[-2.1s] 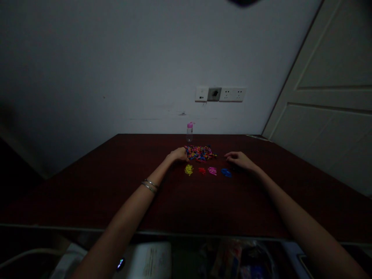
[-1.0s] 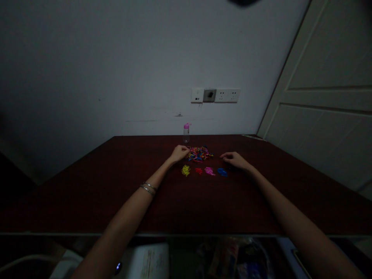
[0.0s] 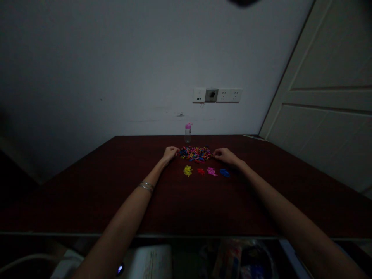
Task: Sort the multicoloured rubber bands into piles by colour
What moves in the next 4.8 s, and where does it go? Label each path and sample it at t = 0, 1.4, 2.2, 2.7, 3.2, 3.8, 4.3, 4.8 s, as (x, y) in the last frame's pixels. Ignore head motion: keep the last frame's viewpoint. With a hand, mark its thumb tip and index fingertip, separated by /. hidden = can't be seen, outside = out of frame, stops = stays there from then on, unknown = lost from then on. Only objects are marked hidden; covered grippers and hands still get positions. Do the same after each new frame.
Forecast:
red rubber band: hidden (212, 155) (206, 159) (202, 163) hidden hidden hidden hidden
blue rubber band: hidden hidden hidden hidden hidden (192, 157) (220, 168) hidden
left hand: (178, 150)/(181, 152) (179, 150)/(181, 153) (179, 150)/(181, 153) (184, 153)/(185, 153) (190, 161)/(188, 160) (191, 158)/(191, 159) (217, 169)/(219, 170) (197, 149)/(196, 152)
right hand: (215, 157)/(214, 157) (215, 157)/(214, 157) (207, 160)/(206, 162) (206, 166)/(202, 165) (214, 161)/(211, 161) (216, 160)/(214, 160) (220, 157)/(217, 157) (221, 158)/(218, 157)

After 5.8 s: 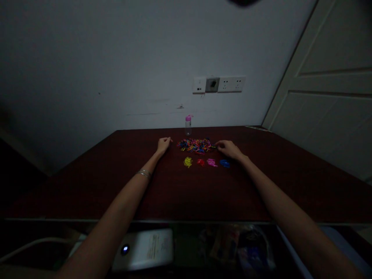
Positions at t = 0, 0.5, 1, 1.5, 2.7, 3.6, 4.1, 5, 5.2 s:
blue rubber band: (216, 146) (229, 150) hidden hidden hidden hidden hidden hidden hidden
red rubber band: hidden hidden hidden (187, 149) (196, 151) hidden hidden hidden hidden
blue rubber band: hidden hidden hidden hidden hidden (212, 148) (222, 146) hidden hidden
left hand: (170, 137)/(172, 142) (171, 138)/(173, 142) (184, 142)/(182, 143) (187, 149)/(188, 148) (196, 151)/(196, 153) (179, 140)/(180, 143) (178, 141)/(179, 143) (184, 150)/(182, 150) (183, 149)/(182, 150)
right hand: (219, 148)/(215, 145) (234, 151)/(229, 150) (229, 149)/(226, 149) (225, 151)/(223, 152) (224, 152)/(221, 153) (216, 151)/(212, 150) (225, 146)/(222, 146) (225, 153)/(223, 154) (223, 152)/(220, 152)

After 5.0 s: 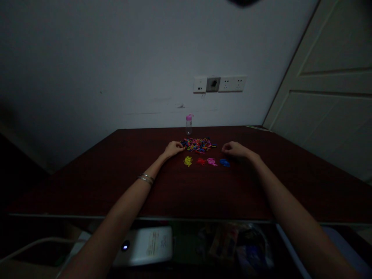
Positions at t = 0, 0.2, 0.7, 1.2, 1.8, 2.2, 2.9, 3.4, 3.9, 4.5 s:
yellow rubber band: (185, 149) (185, 148) (185, 148) (183, 152) (183, 158) stops
red rubber band: hidden hidden hidden hidden (206, 149) (199, 148) (198, 152) hidden hidden hidden
blue rubber band: hidden hidden hidden hidden hidden hidden hidden (208, 143) (232, 151) hidden
left hand: (184, 149)/(183, 149) (183, 149)/(182, 149) (182, 147)/(183, 148) (182, 152)/(183, 153) (178, 138)/(179, 143) (178, 138)/(179, 143) (178, 139)/(178, 145) (179, 139)/(179, 145) (179, 139)/(179, 144) (181, 141)/(181, 143)
right hand: (225, 153)/(223, 153) (223, 152)/(221, 151) (223, 152)/(220, 151) (219, 151)/(215, 151) (210, 151)/(206, 152) (203, 151)/(198, 152) (201, 154)/(195, 154) (213, 146)/(208, 145) (237, 152)/(232, 152) (221, 146)/(218, 146)

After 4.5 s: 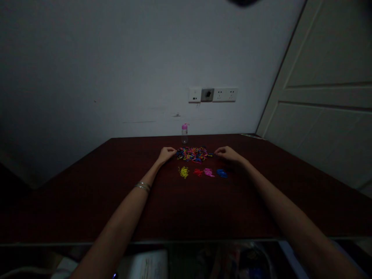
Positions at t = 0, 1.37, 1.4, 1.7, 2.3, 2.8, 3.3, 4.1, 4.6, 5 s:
blue rubber band: hidden (177, 155) (177, 155) (178, 155) (217, 161) (227, 166) hidden hidden hidden hidden
left hand: (177, 151)/(177, 153) (177, 156)/(177, 157) (177, 155)/(177, 156) (177, 154)/(177, 155) (214, 161)/(217, 163) (224, 165)/(227, 167) (179, 144)/(179, 149) (168, 144)/(171, 149) stops
right hand: (217, 155)/(215, 155) (217, 158)/(215, 158) (217, 158)/(215, 158) (217, 158)/(215, 158) (220, 154)/(218, 154) (226, 152)/(223, 152) (223, 154)/(220, 153) (215, 156)/(210, 151) (215, 159)/(210, 155) (225, 154)/(219, 153)

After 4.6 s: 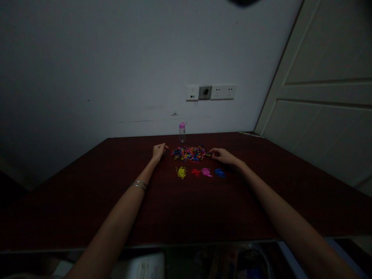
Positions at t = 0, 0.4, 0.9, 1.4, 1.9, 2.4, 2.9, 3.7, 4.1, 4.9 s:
yellow rubber band: hidden hidden hidden hidden (173, 156) (173, 156) (180, 156) hidden hidden hidden
yellow rubber band: hidden hidden hidden hidden hidden hidden hidden (209, 155) (208, 154) (192, 151)
left hand: (165, 144)/(168, 148) (165, 144)/(168, 148) (171, 148)/(172, 151) (172, 157)/(174, 156) (171, 157)/(172, 157) (171, 156)/(173, 156) (179, 155)/(180, 157) (181, 147)/(181, 152) (177, 147)/(177, 152) (176, 149)/(177, 153)
right hand: (213, 158)/(209, 154) (223, 154)/(218, 152) (224, 154)/(221, 152) (214, 153)/(211, 151) (213, 152)/(210, 151) (214, 154)/(211, 151) (213, 155)/(210, 152) (211, 156)/(207, 154) (212, 155)/(208, 152) (196, 156)/(191, 150)

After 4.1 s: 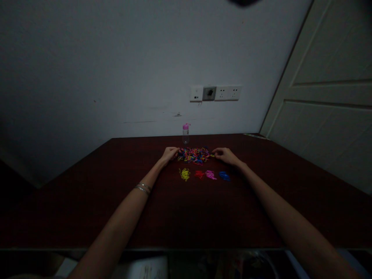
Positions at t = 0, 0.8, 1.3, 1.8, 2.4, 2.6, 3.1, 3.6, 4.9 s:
yellow rubber band: (212, 155) (195, 152) (179, 180) stops
left hand: (180, 148)/(181, 153) (180, 150)/(181, 154) (180, 150)/(180, 154) (181, 154)/(182, 154) stops
right hand: (216, 157)/(212, 154) (199, 157)/(194, 152) (196, 162)/(189, 157) (219, 149)/(216, 147) (224, 151)/(221, 149) (224, 151)/(221, 149) (222, 153)/(220, 151) stops

